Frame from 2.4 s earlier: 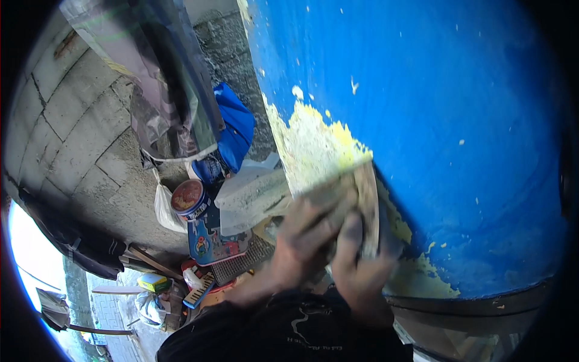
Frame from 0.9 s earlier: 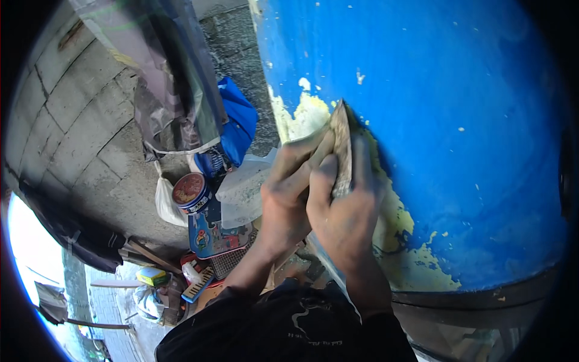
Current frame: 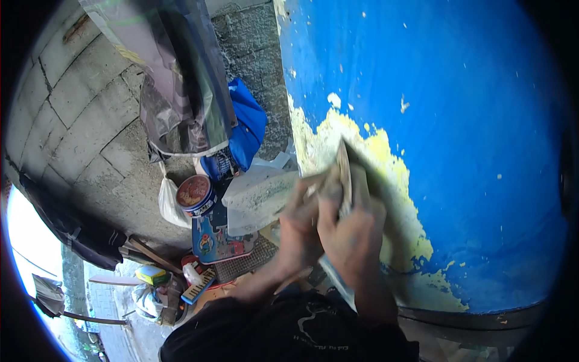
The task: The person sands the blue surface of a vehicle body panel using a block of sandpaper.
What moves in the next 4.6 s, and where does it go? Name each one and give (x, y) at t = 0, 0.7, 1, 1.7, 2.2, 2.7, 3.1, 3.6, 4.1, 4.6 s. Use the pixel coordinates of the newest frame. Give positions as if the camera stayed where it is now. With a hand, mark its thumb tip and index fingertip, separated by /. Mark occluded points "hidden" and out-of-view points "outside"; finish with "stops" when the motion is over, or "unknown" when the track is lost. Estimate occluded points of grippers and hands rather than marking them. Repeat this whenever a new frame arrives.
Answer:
flat rusty metal scraper: (342, 176) (322, 169) (320, 162) (322, 162) (322, 150) (328, 159) (326, 177) (319, 168) (310, 143) (311, 160)
left hand: (341, 202)/(336, 169) (322, 199)/(324, 164) (316, 190)/(316, 159) (317, 193)/(318, 162) (313, 185)/(316, 155) (318, 192)/(324, 157) (316, 194)/(323, 163) (309, 185)/(312, 156) (307, 183)/(311, 166) (310, 186)/(315, 158)
right hand: (325, 169)/(336, 161) (311, 176)/(322, 163) (312, 169)/(315, 156) (309, 170)/(319, 151) (305, 157)/(314, 143) (316, 166)/(325, 145) (316, 166)/(325, 156) (307, 164)/(317, 151) (299, 163)/(312, 146) (299, 165)/(315, 156)

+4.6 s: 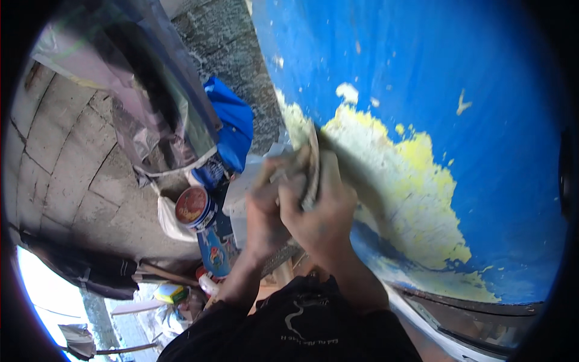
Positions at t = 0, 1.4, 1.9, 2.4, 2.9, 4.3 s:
flat rusty metal scraper: (311, 165) (284, 120) (300, 142) (302, 139) (315, 231) (422, 278)
left hand: (314, 193)/(315, 161) (291, 158)/(285, 130) (301, 167)/(295, 135) (299, 160)/(293, 131) (313, 248)/(317, 225) (417, 284)/(425, 266)
right hand: (299, 176)/(315, 160) (270, 128)/(285, 131) (281, 148)/(296, 131) (278, 138)/(290, 135) (317, 237)/(322, 227) (406, 292)/(427, 268)

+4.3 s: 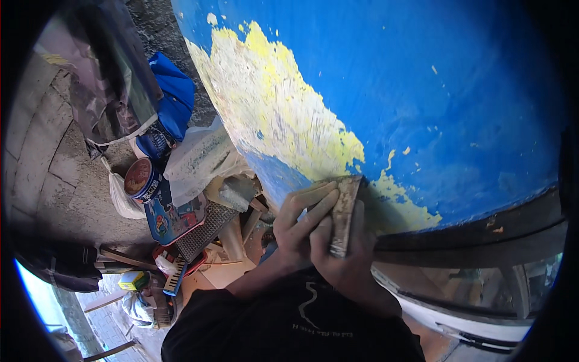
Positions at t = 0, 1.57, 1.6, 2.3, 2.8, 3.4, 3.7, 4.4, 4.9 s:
flat rusty metal scraper: (342, 210) (366, 213) (371, 217) (367, 211) (367, 213) (357, 224) (365, 228) (359, 222) (363, 226)
left hand: (340, 219)/(340, 193) (358, 230)/(356, 199) (360, 229)/(359, 198) (355, 228)/(356, 194) (352, 230)/(356, 199) (351, 233)/(353, 202) (354, 232)/(358, 202) (350, 227)/(347, 198) (350, 233)/(351, 202)
right hand: (326, 226)/(345, 198) (347, 230)/(365, 208) (350, 229)/(366, 207) (346, 225)/(356, 197) (346, 228)/(356, 204) (346, 227)/(352, 215) (347, 232)/(356, 210) (346, 221)/(348, 199) (344, 229)/(349, 215)

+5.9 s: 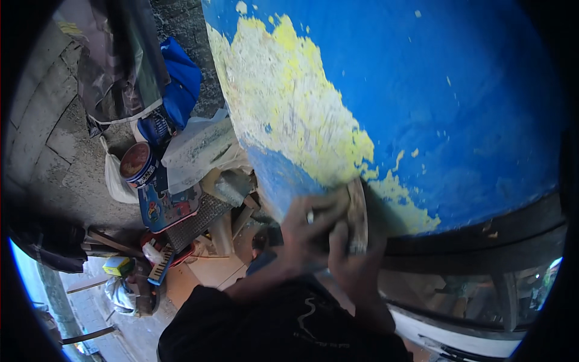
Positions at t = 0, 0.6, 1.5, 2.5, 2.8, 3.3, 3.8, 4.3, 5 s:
flat rusty metal scraper: (354, 215) (397, 243) (389, 242) (378, 244) (375, 229) (374, 236) (370, 194) (379, 211) (368, 202)
left hand: (347, 225)/(343, 191) (375, 249)/(383, 226) (377, 249)/(381, 224) (367, 247)/(371, 219) (367, 237)/(369, 207) (361, 238)/(358, 221) (360, 221)/(355, 197) (369, 222)/(366, 199) (359, 215)/(354, 188)
right hand: (339, 217)/(347, 202) (372, 244)/(379, 231) (368, 257)/(384, 231) (356, 246)/(370, 230) (351, 239)/(368, 224) (355, 237)/(370, 208) (352, 225)/(363, 204) (360, 223)/(379, 198) (349, 218)/(354, 201)

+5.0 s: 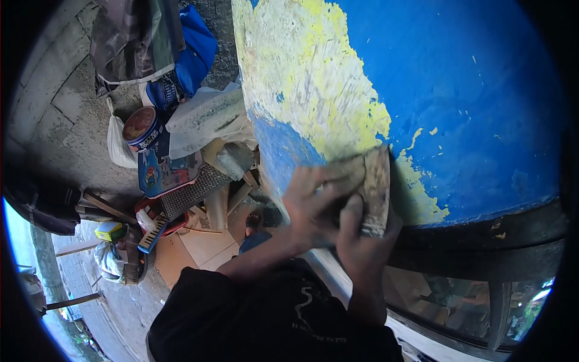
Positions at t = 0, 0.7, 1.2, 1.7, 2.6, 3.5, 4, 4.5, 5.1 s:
flat rusty metal scraper: (371, 188) (372, 176) (386, 183) (365, 186) (322, 117) (329, 148) (334, 147) (333, 147) (317, 126)
left hand: (360, 200)/(358, 171) (356, 189)/(356, 155) (366, 198)/(368, 161) (349, 197)/(355, 163) (299, 136)/(307, 103) (325, 166)/(325, 134) (316, 156)/(312, 126) (314, 152)/(310, 122) (305, 140)/(301, 115)
right hand: (350, 203)/(356, 185) (349, 187)/(361, 171) (357, 189)/(367, 173) (331, 192)/(358, 160) (332, 211)/(328, 196) (297, 182)/(328, 141) (309, 169)/(325, 142) (304, 165)/(319, 145) (290, 160)/(300, 133)

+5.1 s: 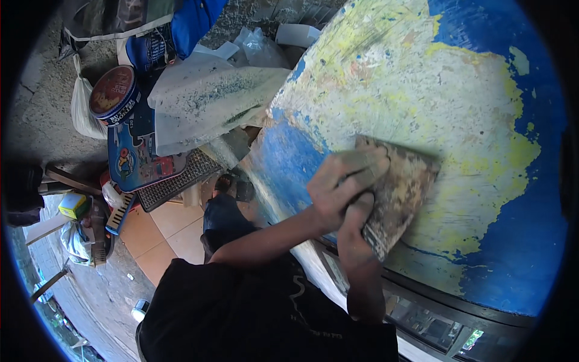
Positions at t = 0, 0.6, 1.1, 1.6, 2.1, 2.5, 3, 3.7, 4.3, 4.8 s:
flat rusty metal scraper: (394, 190) (397, 215) (395, 213) (394, 205) (384, 205) (366, 199) (367, 188) (357, 203) (356, 169) (351, 179)
left hand: (374, 197)/(382, 172) (381, 213)/(391, 186) (378, 210)/(387, 183) (376, 205)/(386, 179) (365, 208)/(373, 177) (361, 205)/(364, 174) (356, 186)/(363, 152) (346, 202)/(352, 170) (342, 196)/(352, 160) (338, 204)/(346, 169)
right hand: (350, 213)/(373, 190) (357, 221)/(374, 199) (365, 214)/(369, 202) (355, 216)/(363, 200) (359, 209)/(377, 185) (341, 202)/(357, 183) (348, 178)/(354, 173) (332, 193)/(342, 186) (333, 179)/(348, 162) (329, 186)/(339, 169)

